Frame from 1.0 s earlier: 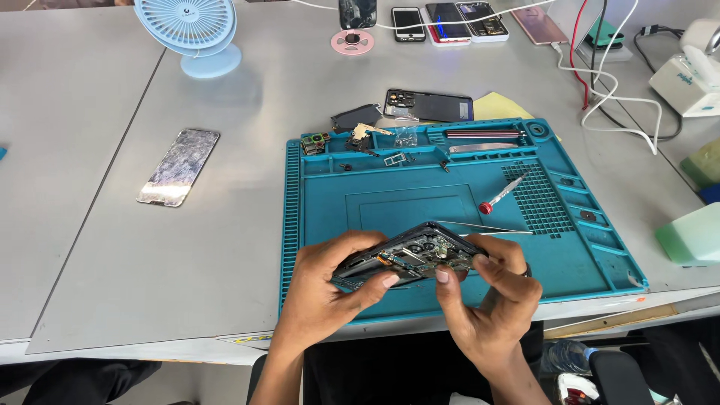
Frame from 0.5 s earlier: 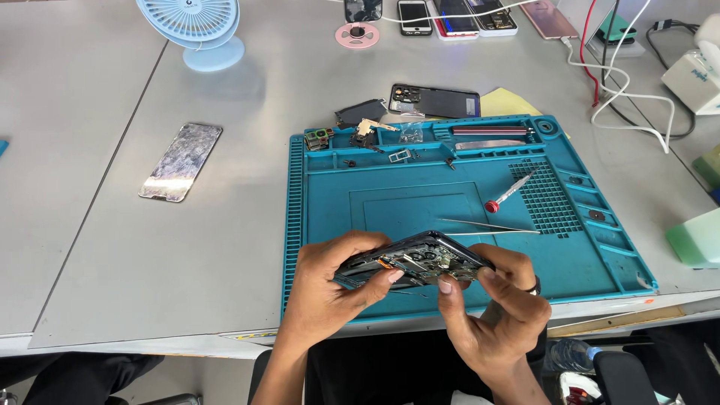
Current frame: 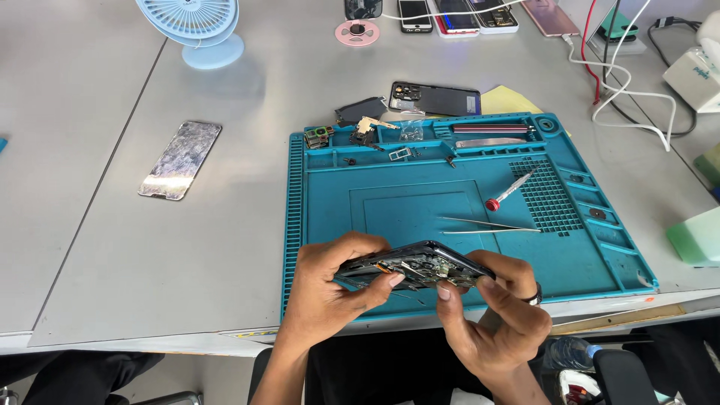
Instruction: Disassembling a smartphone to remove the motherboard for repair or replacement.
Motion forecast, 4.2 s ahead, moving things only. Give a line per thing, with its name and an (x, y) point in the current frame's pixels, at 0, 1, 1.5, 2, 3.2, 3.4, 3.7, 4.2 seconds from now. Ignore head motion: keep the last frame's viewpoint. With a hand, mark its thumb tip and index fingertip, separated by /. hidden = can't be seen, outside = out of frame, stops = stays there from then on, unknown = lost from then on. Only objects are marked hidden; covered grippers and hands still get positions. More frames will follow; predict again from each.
opened smartphone with exposed motherboard: (414, 267) (412, 274) (414, 271) (413, 281) (417, 291) (417, 290) (397, 265) (351, 224)
left hand: (399, 274)/(390, 258) (396, 281)/(379, 269) (411, 312)/(388, 256) (410, 292)/(394, 265) (409, 298)/(394, 284) (412, 297)/(394, 282) (391, 281)/(387, 256) (357, 226)/(352, 206)
right hand: (445, 290)/(493, 294) (440, 296)/(485, 297) (442, 292)/(487, 291) (435, 304)/(468, 302) (433, 304)/(489, 317) (433, 304)/(487, 316) (428, 281)/(462, 274) (390, 232)/(394, 170)

